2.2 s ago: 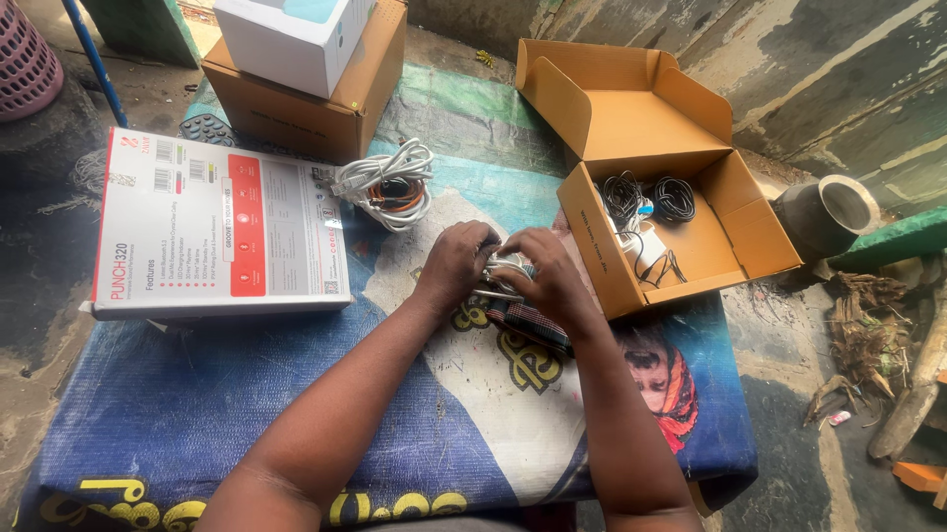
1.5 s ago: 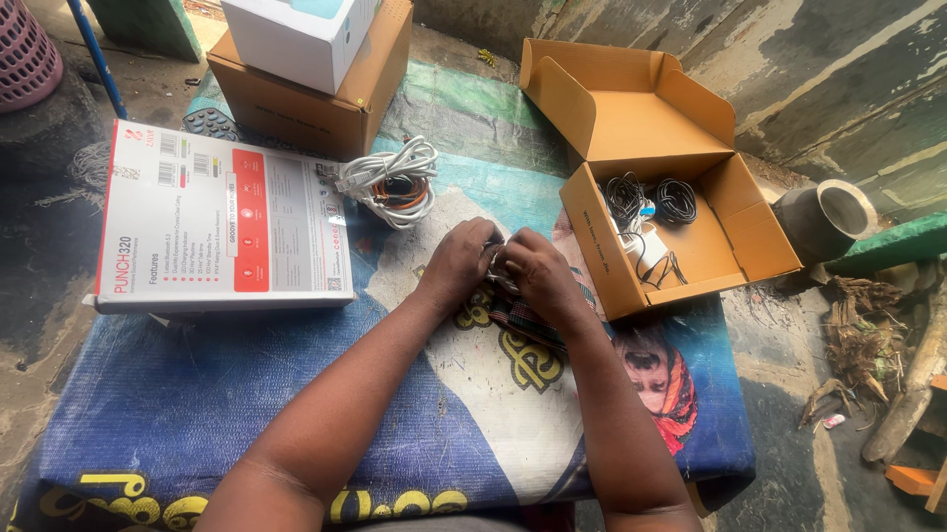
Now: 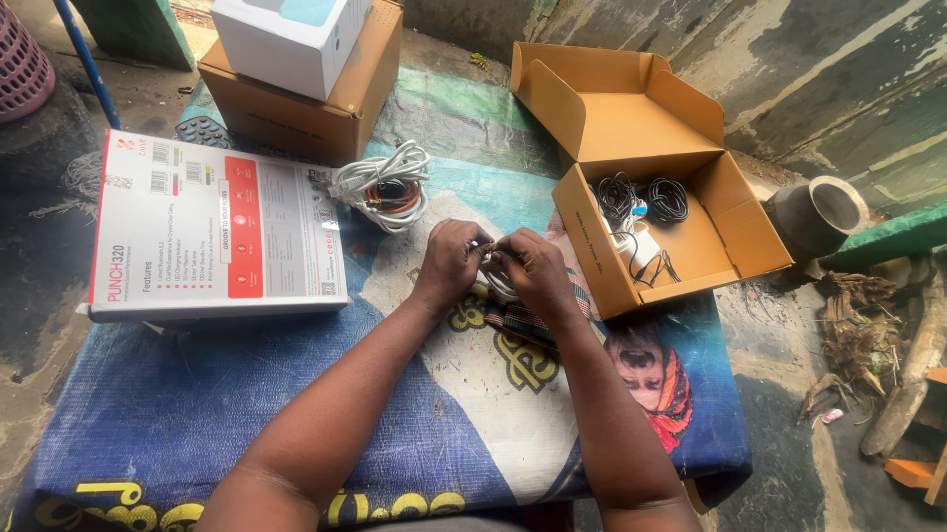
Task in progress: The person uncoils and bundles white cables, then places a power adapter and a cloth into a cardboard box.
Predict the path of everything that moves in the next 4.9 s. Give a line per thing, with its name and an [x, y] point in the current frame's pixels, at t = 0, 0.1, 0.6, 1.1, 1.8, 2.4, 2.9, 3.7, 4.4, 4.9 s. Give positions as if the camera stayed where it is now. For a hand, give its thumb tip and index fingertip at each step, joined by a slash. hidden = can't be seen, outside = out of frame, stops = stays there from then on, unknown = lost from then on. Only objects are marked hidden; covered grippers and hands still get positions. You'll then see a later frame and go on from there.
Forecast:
bundled white cable: [493, 267] [494, 268] [506, 271] [503, 273] [508, 274] [512, 276] [511, 273] [507, 270] [522, 285] [520, 287]
left hand: [484, 246]/[482, 247] [484, 242]/[485, 240] [493, 254]/[495, 253] [491, 256]/[496, 251] [488, 262]/[496, 257] [491, 262]/[499, 257] [497, 265]/[497, 262] [489, 254]/[498, 254] [496, 279]/[514, 272] [496, 280]/[513, 269]
right hand: [498, 255]/[497, 253] [500, 254]/[500, 252] [510, 247]/[510, 249] [506, 245]/[513, 251] [503, 248]/[505, 244] [505, 244]/[505, 244] [515, 254]/[510, 250] [511, 241]/[518, 245] [518, 244]/[516, 244] [519, 268]/[521, 264]

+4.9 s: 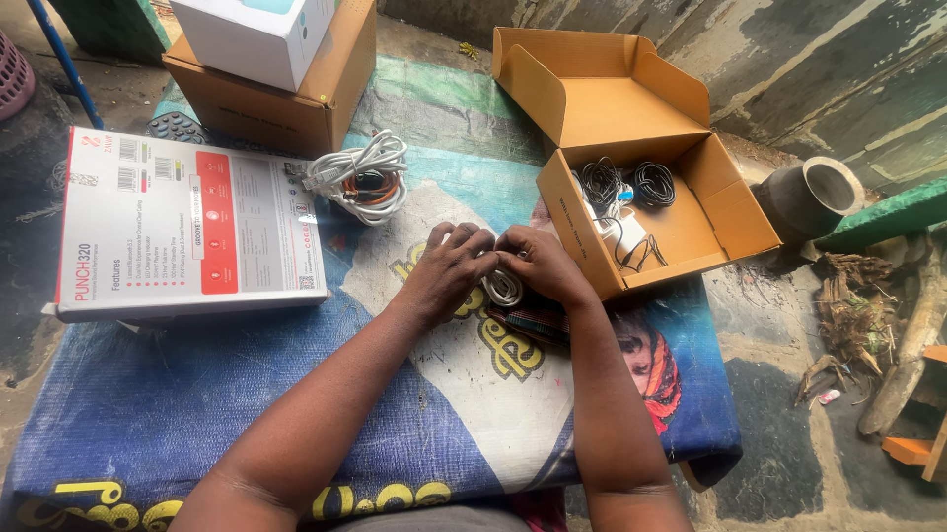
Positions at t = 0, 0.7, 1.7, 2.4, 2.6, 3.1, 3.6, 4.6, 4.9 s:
bundled white cable: [500, 276] [498, 278] [500, 292] [487, 258] [484, 221] [496, 208] [484, 205] stops
left hand: [475, 270]/[492, 259] [481, 273]/[484, 266] [481, 287]/[492, 280] [477, 245]/[471, 244] [478, 218]/[473, 215] [466, 227]/[464, 209] [470, 233]/[479, 218] [467, 225]/[467, 213] [473, 230]/[474, 215]
right hand: [498, 258]/[500, 254] [491, 255]/[496, 253] [499, 261]/[498, 263] [485, 263]/[495, 258] [483, 242]/[499, 241] [495, 233]/[505, 228] stops

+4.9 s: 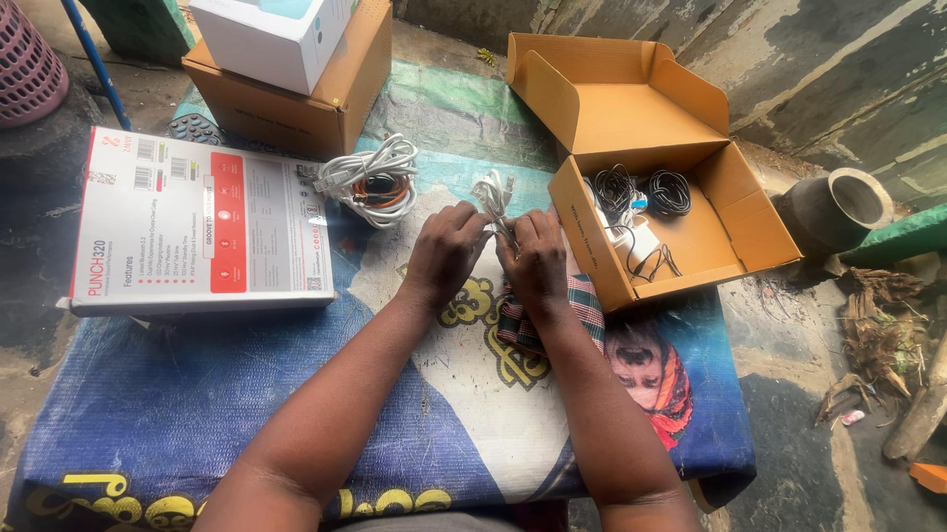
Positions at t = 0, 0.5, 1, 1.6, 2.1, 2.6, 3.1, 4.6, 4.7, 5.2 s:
left hand: [485, 234]/[485, 219] [484, 224]/[486, 232] [480, 235]/[491, 217] [469, 234]/[474, 231] [479, 226]/[478, 238] [476, 232]/[476, 216] [475, 234]/[476, 221] [472, 231]/[470, 228] [471, 229]/[471, 227] [478, 232]/[486, 239]

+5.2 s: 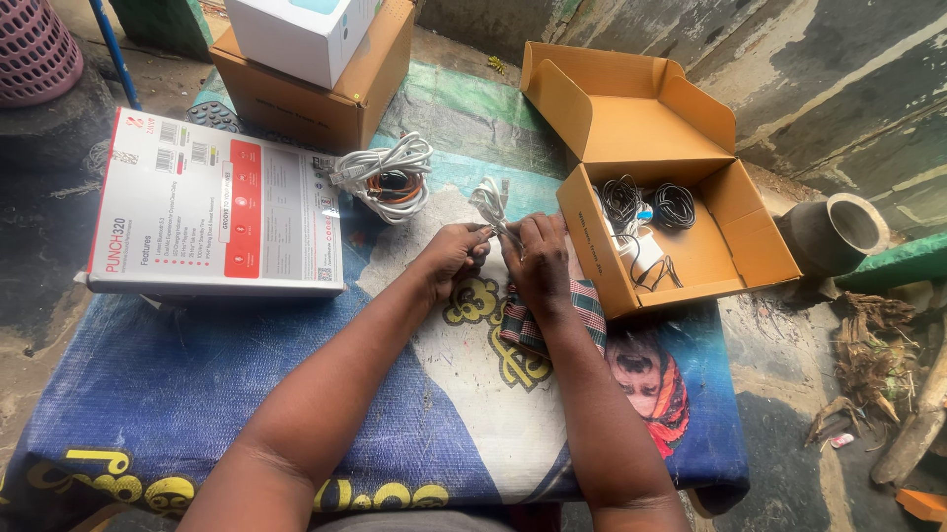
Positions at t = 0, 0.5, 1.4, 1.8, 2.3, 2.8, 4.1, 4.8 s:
left hand: [488, 230]/[495, 238] [487, 232]/[484, 219] [481, 228]/[481, 223] [493, 228]/[484, 223] [488, 224]/[491, 228] [493, 232]/[491, 226] [488, 226]/[490, 230] [481, 220]/[478, 216]

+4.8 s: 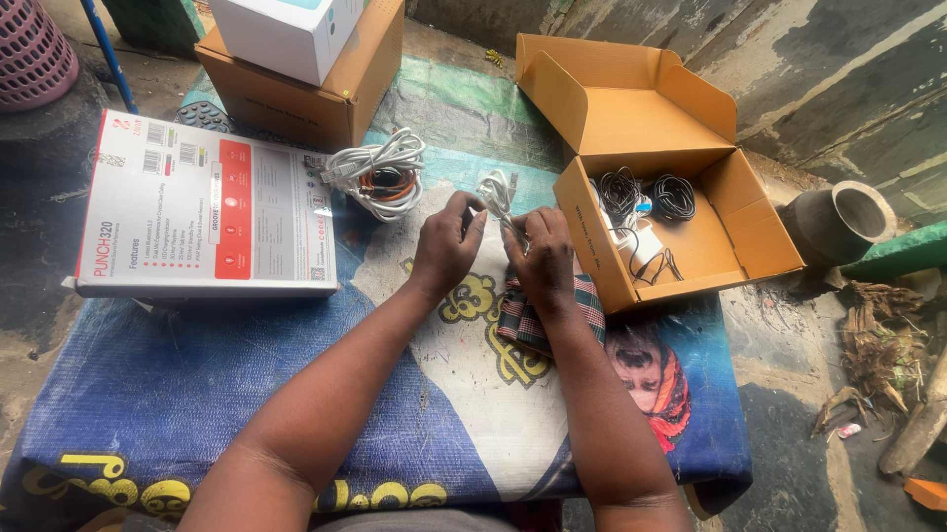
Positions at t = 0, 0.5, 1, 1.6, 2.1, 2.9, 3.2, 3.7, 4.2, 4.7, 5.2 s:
bundled white cable: [500, 204] [499, 204] [496, 205] [471, 200] [367, 152] [360, 157] [371, 165] stops
white power adapter with blue-tagged cord: [642, 235] [642, 235] [642, 235] [642, 235] [642, 235] [642, 235] [642, 235] [642, 235] [632, 233] [653, 201] [486, 229]
left hand: [480, 217]/[477, 212] [488, 227]/[486, 214] [485, 216]/[479, 222] [482, 228]/[482, 231] [491, 240]/[482, 222] [490, 229]/[480, 216] [490, 234]/[483, 221] [487, 231]/[481, 232] [485, 229]/[479, 233] [486, 231]/[481, 231] [468, 195]/[489, 195]
right hand: [507, 233]/[516, 231] [505, 233]/[515, 231] [503, 233]/[513, 228] [488, 225]/[493, 215] [388, 176]/[387, 163] [400, 177]/[381, 162] [423, 177]/[404, 165] [650, 233]/[664, 205] [622, 270]/[637, 230] [636, 243]/[661, 196] [497, 275]/[491, 235]

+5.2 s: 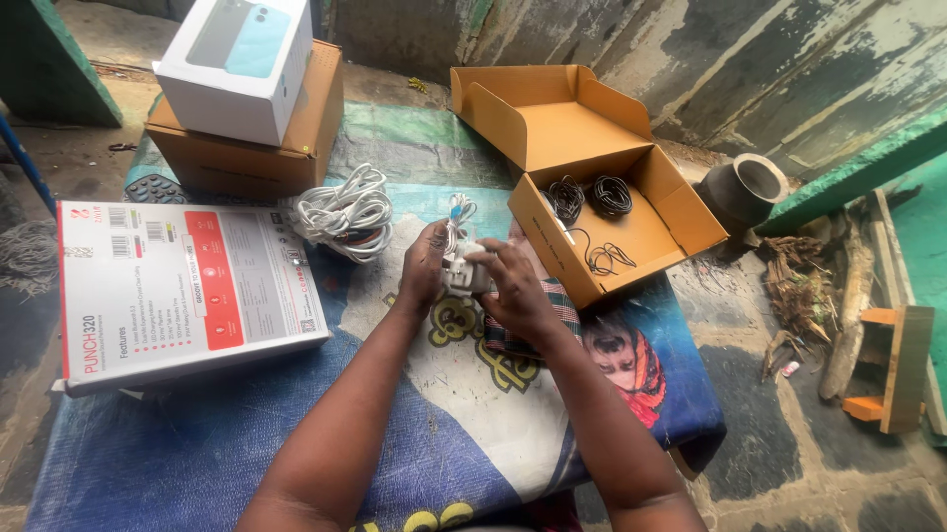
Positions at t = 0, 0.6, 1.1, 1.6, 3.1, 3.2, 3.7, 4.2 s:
white power adapter with blue-tagged cord: [463, 254] [477, 255] [490, 258] [487, 261] [480, 261] stops
left hand: [442, 226]/[459, 222] [461, 241]/[462, 225] [481, 259]/[481, 235] [485, 265]/[486, 246] [483, 260]/[473, 226] [487, 262]/[476, 224] [481, 258]/[471, 227] [477, 253]/[484, 240]
right hand: [480, 295]/[470, 259] [493, 271]/[499, 261] [495, 263]/[499, 251] [502, 264]/[501, 261] [489, 261]/[498, 263] [492, 259]/[498, 265] [492, 271]/[486, 261] [485, 271]/[486, 260]

